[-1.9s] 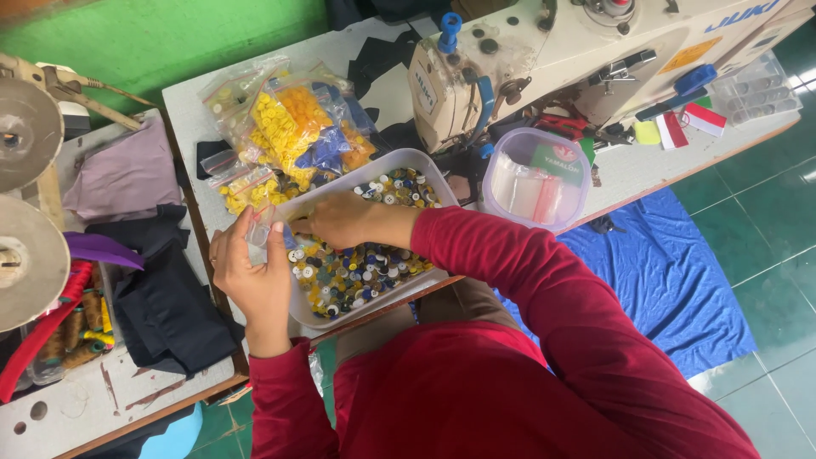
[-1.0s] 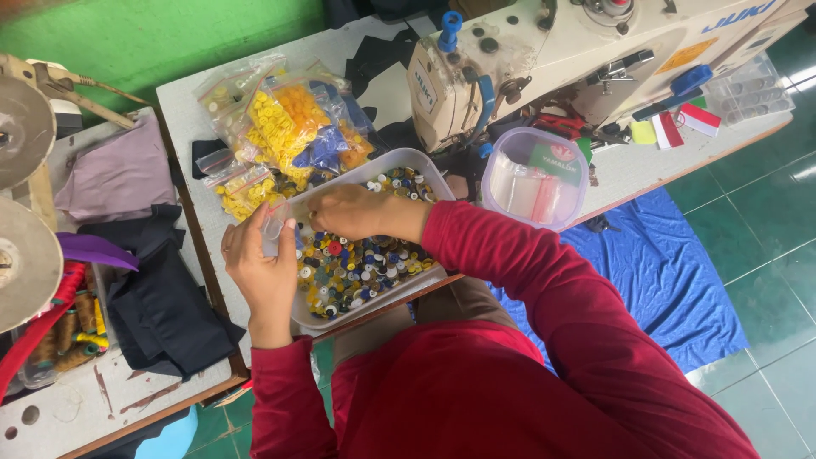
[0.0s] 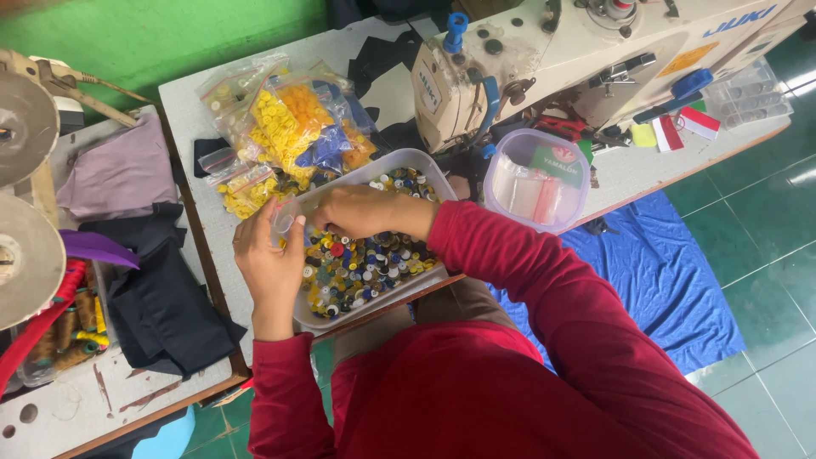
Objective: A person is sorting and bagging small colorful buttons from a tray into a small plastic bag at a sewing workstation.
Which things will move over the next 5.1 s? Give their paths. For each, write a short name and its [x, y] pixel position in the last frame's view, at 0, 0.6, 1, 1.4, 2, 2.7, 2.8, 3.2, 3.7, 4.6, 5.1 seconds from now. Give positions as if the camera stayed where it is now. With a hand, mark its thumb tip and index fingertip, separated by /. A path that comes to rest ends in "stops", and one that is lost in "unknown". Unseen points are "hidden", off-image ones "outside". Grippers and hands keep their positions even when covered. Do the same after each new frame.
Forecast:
left hand: [299, 216]/[275, 200] [313, 224]/[291, 207] [304, 219]/[280, 200] [306, 219]/[281, 200] [306, 219]/[282, 200] stops
right hand: [330, 231]/[328, 230] [292, 217]/[281, 207] [344, 249]/[342, 257] [340, 250]/[342, 250] [343, 262]/[343, 261] [302, 216]/[295, 215] [305, 208]/[298, 207] [371, 276]/[348, 270] [352, 293]/[335, 300] [352, 218]/[347, 227] [339, 226]/[334, 227]

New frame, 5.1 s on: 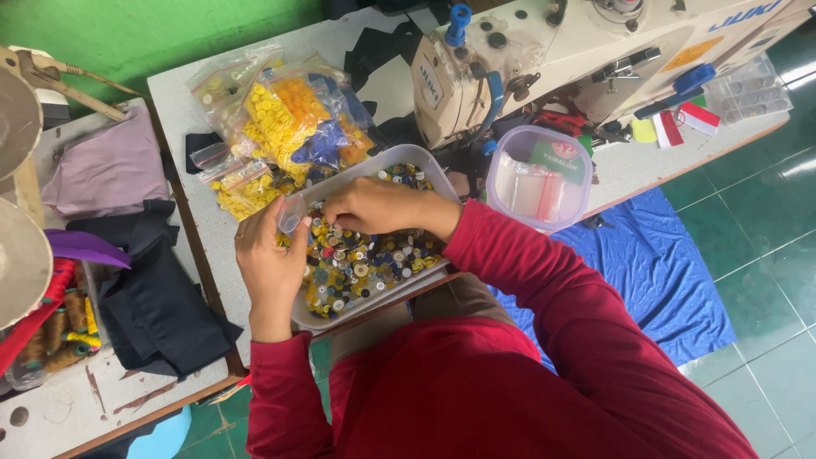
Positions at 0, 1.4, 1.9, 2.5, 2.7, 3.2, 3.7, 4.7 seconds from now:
right hand: [335, 225]/[330, 226] [338, 209]/[333, 215] [303, 216]/[297, 217] [352, 226]/[348, 222] [350, 230]/[344, 225] [341, 202]/[339, 205] [312, 202]/[310, 203] [350, 234]/[349, 232]

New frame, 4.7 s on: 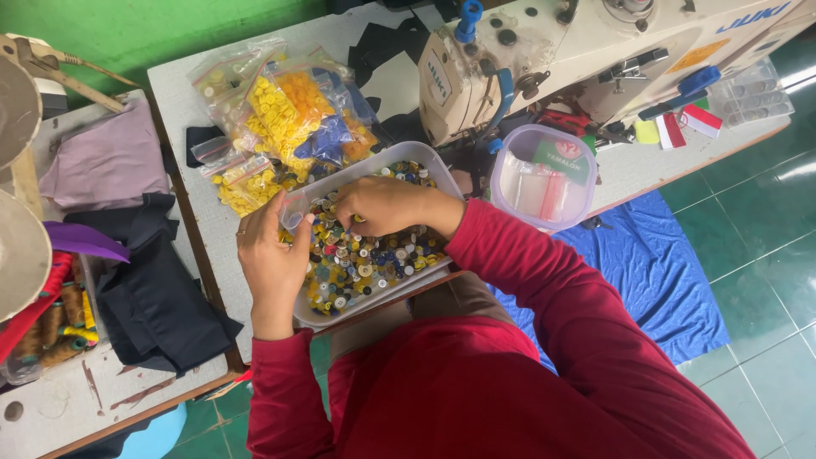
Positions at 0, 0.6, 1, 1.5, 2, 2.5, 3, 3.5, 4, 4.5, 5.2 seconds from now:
right hand: [352, 231]/[351, 228] [386, 221]/[382, 226] [365, 220]/[361, 219] [301, 210]/[293, 212] [374, 197]/[373, 202] [371, 199]/[363, 195] [363, 201]/[356, 197] [353, 211]/[345, 207] [377, 197]/[374, 203] [360, 204]/[362, 206] [298, 214]/[296, 214]

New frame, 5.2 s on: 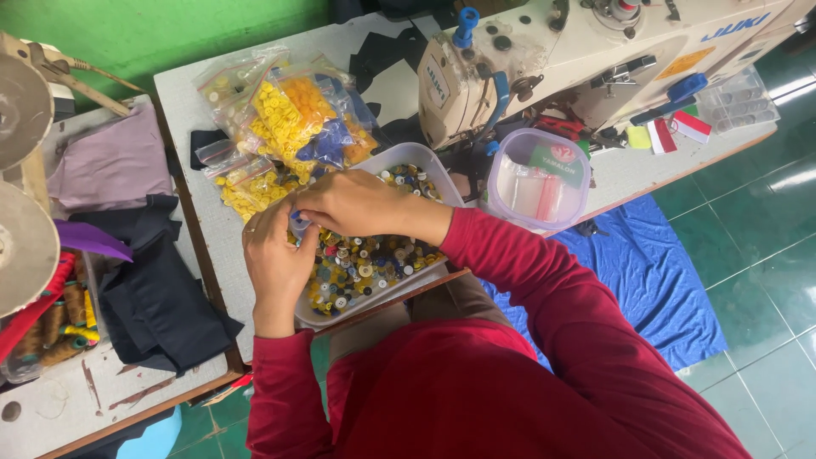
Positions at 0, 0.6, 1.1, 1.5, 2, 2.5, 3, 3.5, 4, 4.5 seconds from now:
left hand: [316, 218]/[295, 198] [318, 218]/[291, 194] [311, 216]/[286, 192] [310, 216]/[286, 193] [311, 215]/[286, 192] [310, 214]/[286, 192] [310, 215]/[286, 192] [310, 214]/[286, 192] [304, 211]/[278, 191] [290, 209]/[268, 188]
right hand: [301, 215]/[299, 215] [370, 229]/[360, 237] [345, 234]/[328, 238] [358, 261]/[355, 260] [347, 262]/[343, 259] [342, 258]/[336, 252] [354, 268]/[347, 268] [326, 226]/[330, 232] [320, 188]/[310, 188] [334, 223]/[325, 225]

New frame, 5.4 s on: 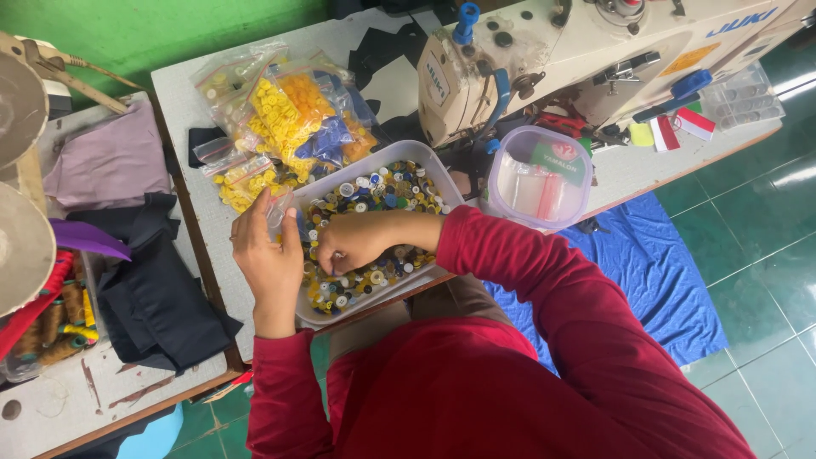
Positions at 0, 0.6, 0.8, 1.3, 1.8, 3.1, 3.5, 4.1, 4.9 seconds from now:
left hand: [288, 209]/[267, 189] [292, 209]/[271, 189] [293, 209]/[272, 189] [295, 210]/[274, 190] [307, 213]/[284, 191] stops
right hand: [335, 270]/[333, 274] [344, 227]/[344, 229] [377, 229]/[381, 237] [358, 228]/[353, 230] [341, 222]/[340, 220] [339, 227]/[335, 225] [349, 231]/[347, 230] [338, 222]/[334, 227] [295, 200]/[286, 202]

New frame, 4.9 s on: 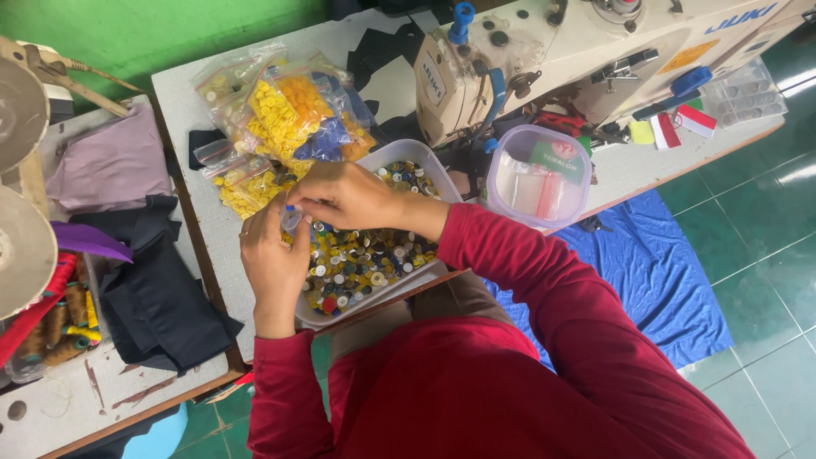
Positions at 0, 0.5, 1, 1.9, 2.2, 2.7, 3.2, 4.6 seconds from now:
right hand: [293, 203]/[283, 204] [332, 213]/[330, 221] [330, 222]/[338, 231] [297, 205]/[293, 202] [382, 238]/[382, 246] [366, 248]/[365, 254] [365, 233]/[361, 237] [292, 208]/[286, 206]

